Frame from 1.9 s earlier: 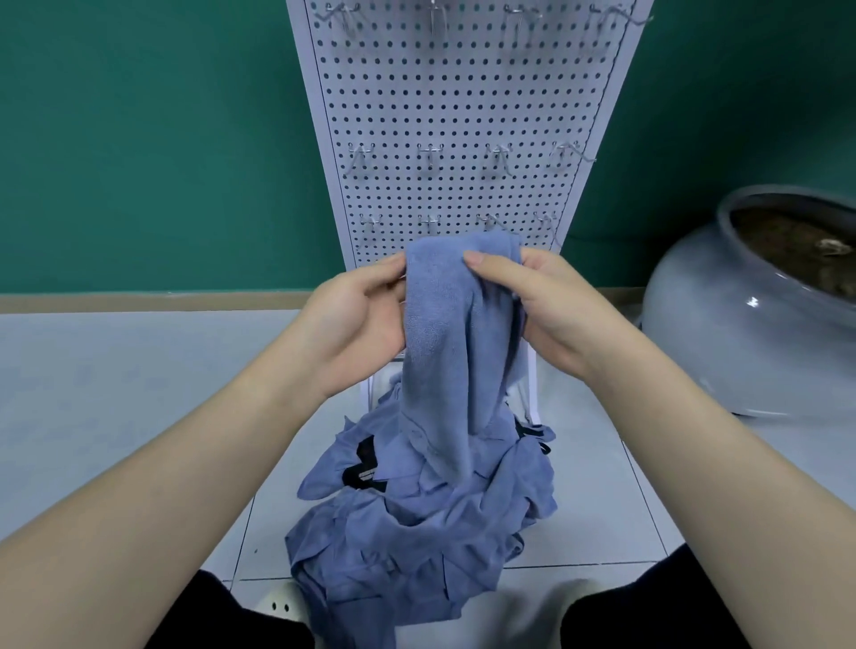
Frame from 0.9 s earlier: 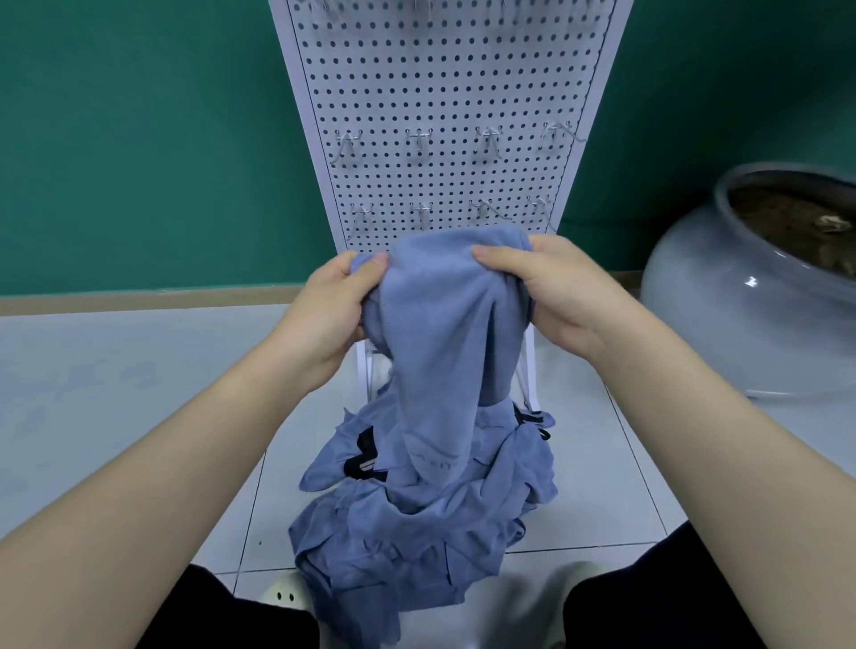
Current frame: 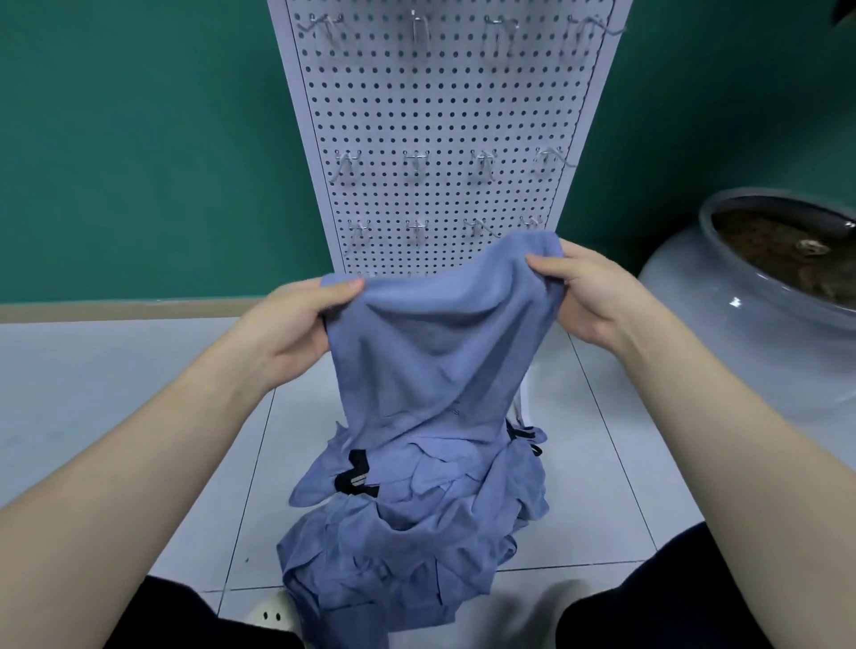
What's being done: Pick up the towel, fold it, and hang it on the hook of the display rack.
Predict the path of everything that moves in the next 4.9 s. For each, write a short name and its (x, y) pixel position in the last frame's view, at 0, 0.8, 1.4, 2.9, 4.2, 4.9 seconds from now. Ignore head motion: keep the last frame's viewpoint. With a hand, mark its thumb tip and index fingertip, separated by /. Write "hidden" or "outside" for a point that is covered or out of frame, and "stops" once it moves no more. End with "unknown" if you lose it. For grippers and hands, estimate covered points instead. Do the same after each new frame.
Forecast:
blue towel: (435, 345) (415, 330) (422, 318) (420, 317) (418, 392) (411, 389)
left hand: (365, 290)/(375, 290) (305, 266)/(311, 262) (287, 223)/(297, 240) (278, 238)/(274, 259) (406, 304)/(421, 307) (429, 305)/(410, 277)
right hand: (527, 263)/(512, 256) (536, 252)/(521, 257) (564, 205)/(557, 233) (553, 238)/(546, 239) (426, 305)/(406, 320) (428, 286)/(418, 315)

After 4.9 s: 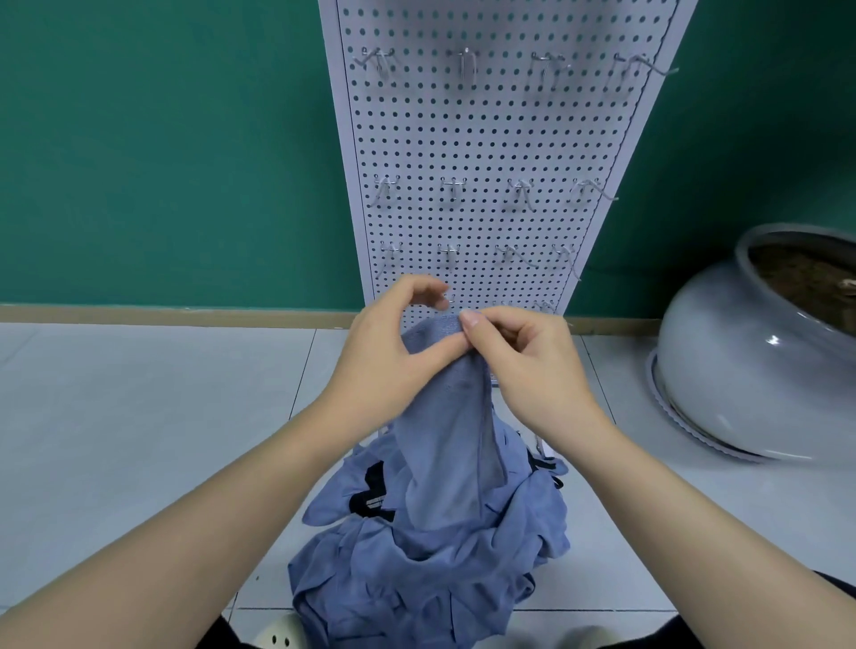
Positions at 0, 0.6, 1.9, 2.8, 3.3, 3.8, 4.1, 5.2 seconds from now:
blue towel: (448, 422) (478, 383) (512, 382) (447, 359) (440, 364) (477, 346) (475, 346) (542, 331)
left hand: (469, 336)/(451, 306) (438, 384)/(415, 382) (454, 345)/(398, 361) (425, 307)/(422, 294) (437, 290)/(419, 292) (452, 320)/(473, 286) (473, 324)/(476, 290) (507, 432)/(504, 417)
right hand: (469, 317)/(460, 346) (524, 284)/(538, 327) (553, 266)/(563, 306) (490, 290)/(480, 306) (475, 283)/(466, 318) (495, 283)/(494, 326) (497, 275)/(475, 317) (633, 197)/(597, 197)

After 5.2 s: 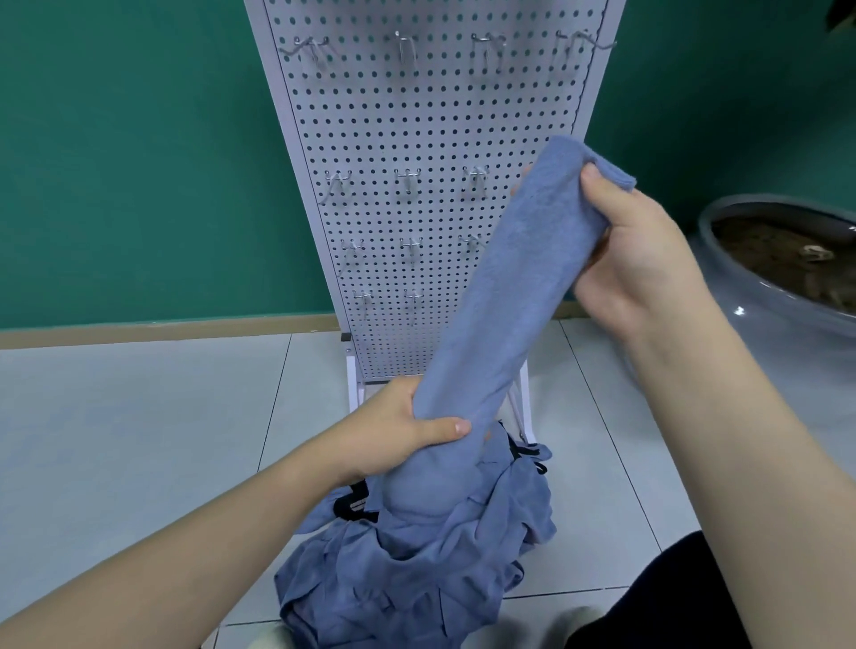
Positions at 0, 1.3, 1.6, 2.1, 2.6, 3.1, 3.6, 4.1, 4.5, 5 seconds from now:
blue towel: (498, 321) (396, 357) (390, 352) (408, 362) (479, 312) (577, 13) outside outside outside outside
left hand: (468, 427)/(468, 411) (390, 320)/(410, 315) (372, 315)/(407, 309) (387, 305)/(376, 286) (488, 298)/(479, 259) outside outside outside outside outside
right hand: (575, 177)/(543, 179) (453, 354)/(443, 279) (414, 344)/(423, 254) (440, 317)/(410, 307) (499, 250)/(535, 288) outside outside outside outside outside

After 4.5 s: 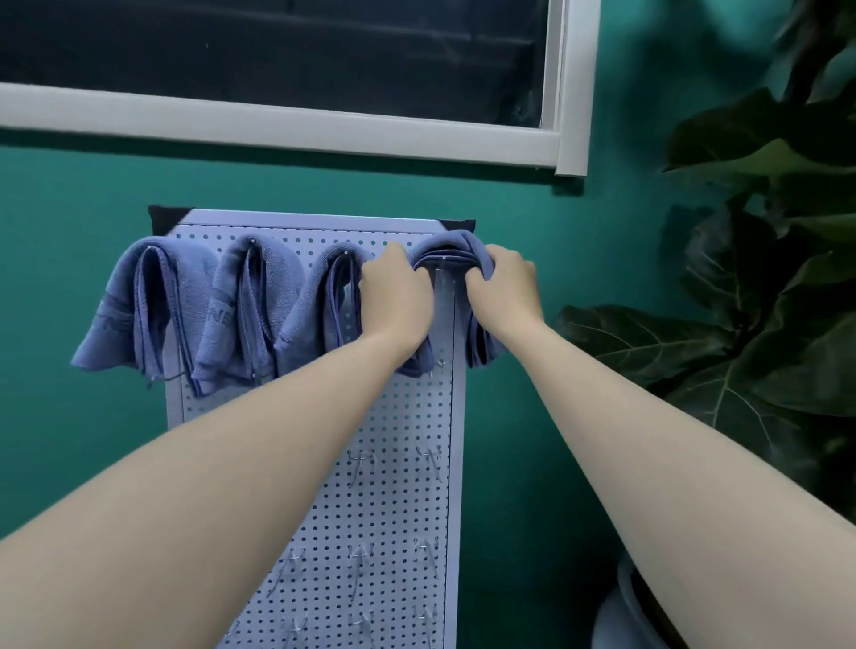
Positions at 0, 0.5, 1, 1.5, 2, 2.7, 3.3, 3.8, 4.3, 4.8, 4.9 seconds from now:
blue towel: (451, 265) (449, 302) (467, 326) (467, 326) (467, 326) (467, 326) (467, 326) hidden hidden hidden hidden
left hand: (409, 266)/(406, 273) (416, 356)/(408, 366) (368, 455)/(348, 462) outside outside outside outside outside outside outside outside
right hand: (488, 272)/(476, 281) (481, 340)/(480, 348) (478, 443)/(489, 419) outside outside outside outside outside outside outside outside

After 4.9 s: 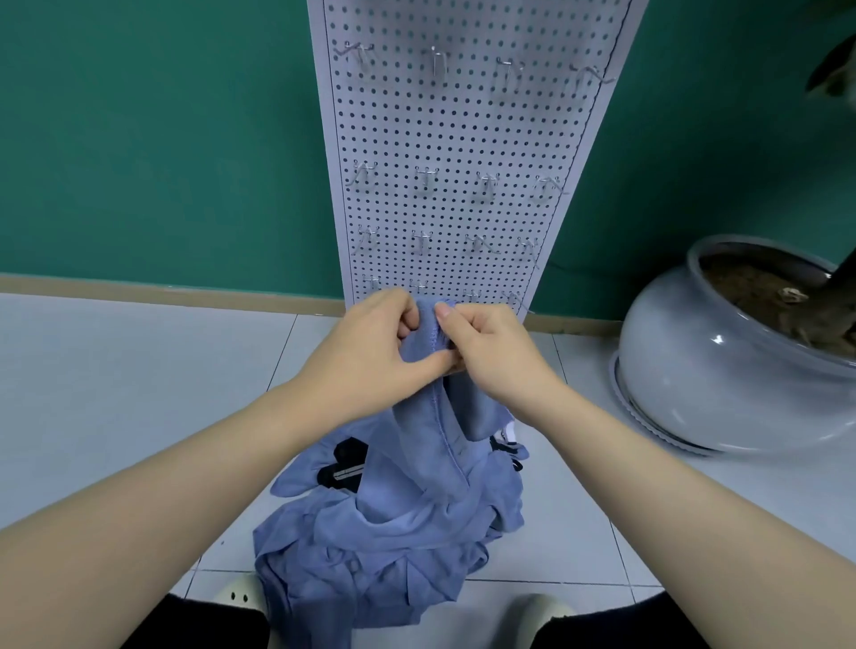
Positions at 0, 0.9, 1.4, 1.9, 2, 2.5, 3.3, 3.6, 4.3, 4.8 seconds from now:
blue towel: (439, 408) (425, 352) (426, 330) (421, 327) (422, 326) (425, 319) (426, 354) (420, 382) (424, 390) (416, 367)
left hand: (449, 350)/(411, 342) (328, 271)/(345, 288) (301, 251)/(324, 259) (306, 253)/(318, 252) (306, 255)/(320, 254) (296, 245)/(307, 259) (303, 287)/(297, 277) (312, 325)/(308, 325) (425, 321)/(426, 325) (418, 306)/(439, 291)
right hand: (433, 304)/(457, 352) (522, 270)/(505, 303) (565, 253)/(536, 282) (558, 267)/(551, 304) (561, 261)/(547, 297) (581, 240)/(561, 266) (542, 293)/(551, 292) (529, 339)/(524, 339) (434, 316)/(423, 325) (443, 293)/(420, 298)

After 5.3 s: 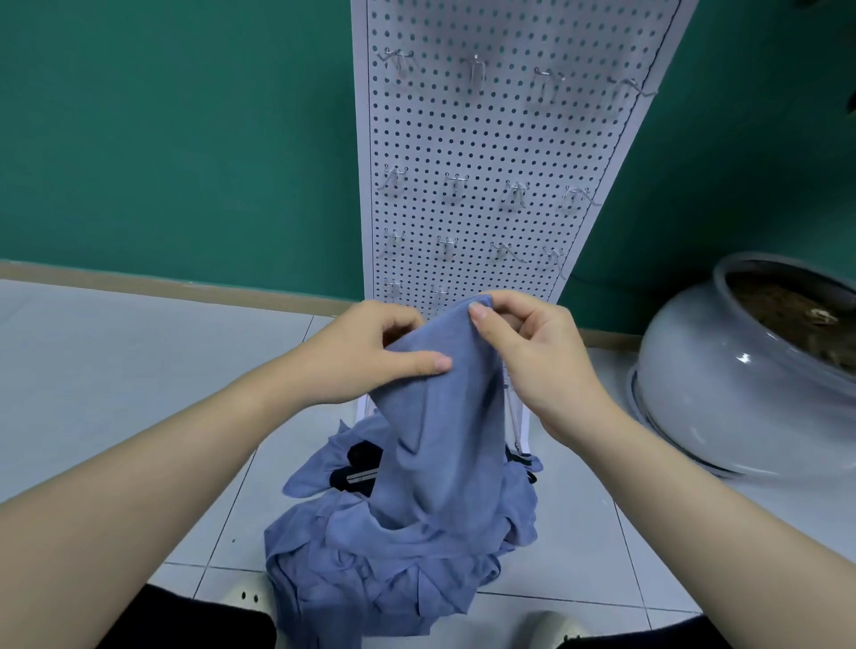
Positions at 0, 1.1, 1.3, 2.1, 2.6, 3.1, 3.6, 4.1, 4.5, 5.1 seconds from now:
blue towel: (448, 408) (464, 356) (452, 365) (445, 369) (478, 343) (456, 360) (489, 338) (486, 316) (509, 300) (477, 324)
left hand: (452, 360)/(415, 362) (398, 264)/(413, 283) (428, 283)/(434, 295) (439, 311)/(419, 337) (458, 322)/(475, 285) (491, 329)/(450, 291) (510, 358)/(509, 340) (499, 379)/(489, 353) (471, 423)/(472, 419) (475, 347)/(468, 322)
right hand: (473, 306)/(462, 317) (482, 284)/(492, 308) (490, 279)/(478, 302) (463, 301)/(466, 350) (493, 289)/(487, 329) (491, 280)/(473, 287) (529, 230)/(493, 236) (506, 238)/(487, 246) (552, 201)/(524, 212) (513, 243)/(493, 245)

